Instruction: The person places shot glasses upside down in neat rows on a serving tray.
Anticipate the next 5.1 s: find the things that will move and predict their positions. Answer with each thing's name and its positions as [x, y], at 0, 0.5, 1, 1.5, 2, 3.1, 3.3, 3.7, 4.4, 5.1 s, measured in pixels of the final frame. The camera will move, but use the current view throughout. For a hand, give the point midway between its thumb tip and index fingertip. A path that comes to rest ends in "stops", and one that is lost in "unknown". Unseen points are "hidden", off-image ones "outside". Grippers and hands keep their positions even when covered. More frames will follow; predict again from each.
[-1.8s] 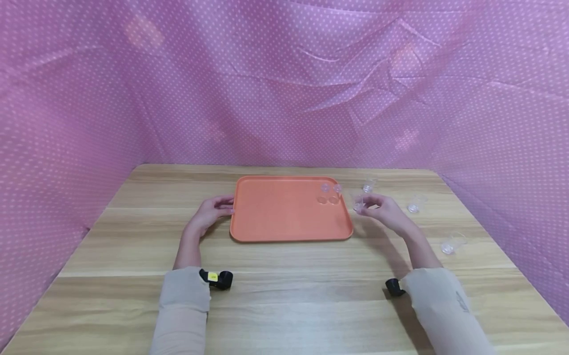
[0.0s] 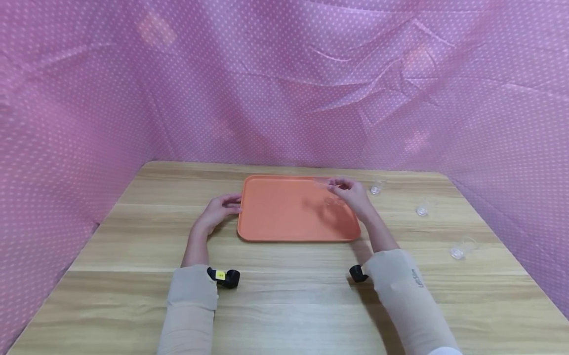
clear shot glass: [324, 184] [326, 184] [321, 188] [317, 192] stops
right hand: [325, 185] [322, 180] [316, 181] [312, 183] [312, 185] [330, 175] [356, 169] [420, 173] [484, 225] [452, 246]

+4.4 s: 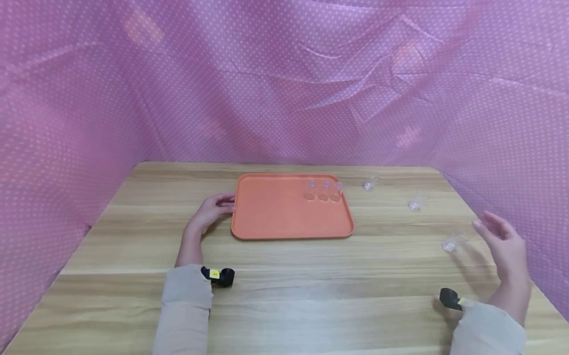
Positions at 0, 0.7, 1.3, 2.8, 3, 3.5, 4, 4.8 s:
clear shot glass: [453, 243] [453, 241] [452, 241] [417, 209] [412, 208] [387, 200] [358, 190] [334, 184]
right hand: [473, 218] [443, 240] [440, 243] [408, 213] [402, 211] [378, 203] [350, 193] [329, 185]

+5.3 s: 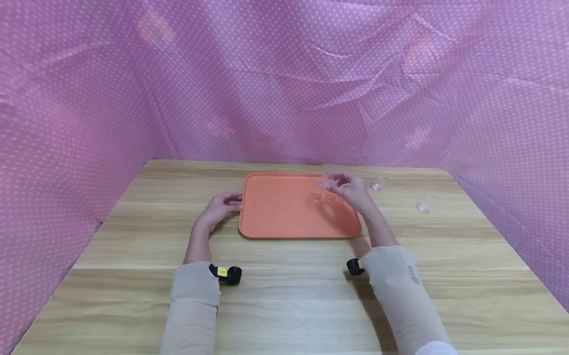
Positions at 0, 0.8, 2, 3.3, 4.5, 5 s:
clear shot glass: [328, 182] [316, 179] [307, 186] stops
right hand: [324, 182] [313, 176] [303, 177] [303, 181] [411, 165] [428, 186]

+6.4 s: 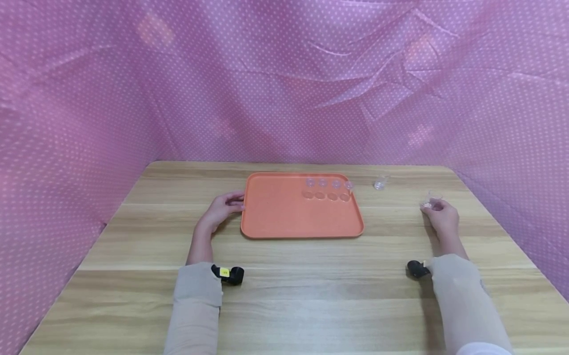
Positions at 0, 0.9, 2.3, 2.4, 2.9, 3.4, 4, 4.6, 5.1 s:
clear shot glass: [429, 203] [428, 201] [367, 170] [362, 169] [344, 168] [325, 169] [307, 168] [307, 171] [300, 175]
right hand: [422, 204] [420, 200] [358, 171] [354, 171] [337, 172] [319, 173] [305, 172] [302, 169] [297, 169]

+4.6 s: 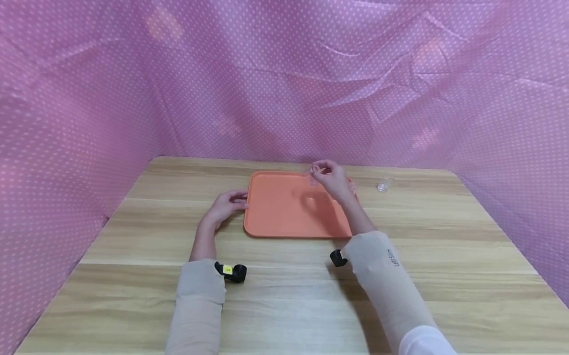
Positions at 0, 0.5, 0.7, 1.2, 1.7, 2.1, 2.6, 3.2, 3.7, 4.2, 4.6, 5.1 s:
clear shot glass: [312, 171] [306, 175] [304, 178] [303, 185] stops
right hand: [308, 169] [302, 168] [300, 171] [298, 175] [297, 180] [297, 180] [297, 180] [304, 176] [355, 159] [394, 169] [388, 180] [381, 184]

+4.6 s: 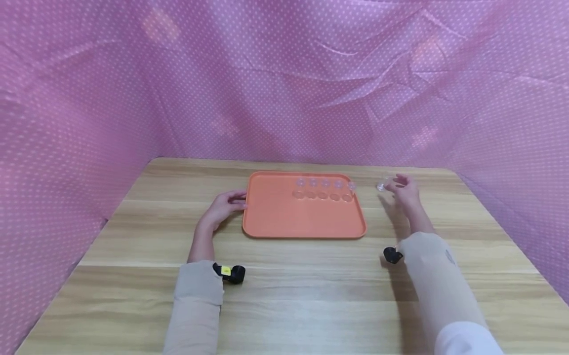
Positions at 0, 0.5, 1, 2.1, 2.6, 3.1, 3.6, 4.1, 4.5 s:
clear shot glass: [383, 183] [383, 183] [383, 183] [385, 176] [374, 169] [354, 161] [332, 159] [319, 158] [310, 161]
right hand: [387, 180] [380, 184] [377, 186] [378, 178] [368, 171] [349, 166] [328, 166] [315, 166] [307, 169]

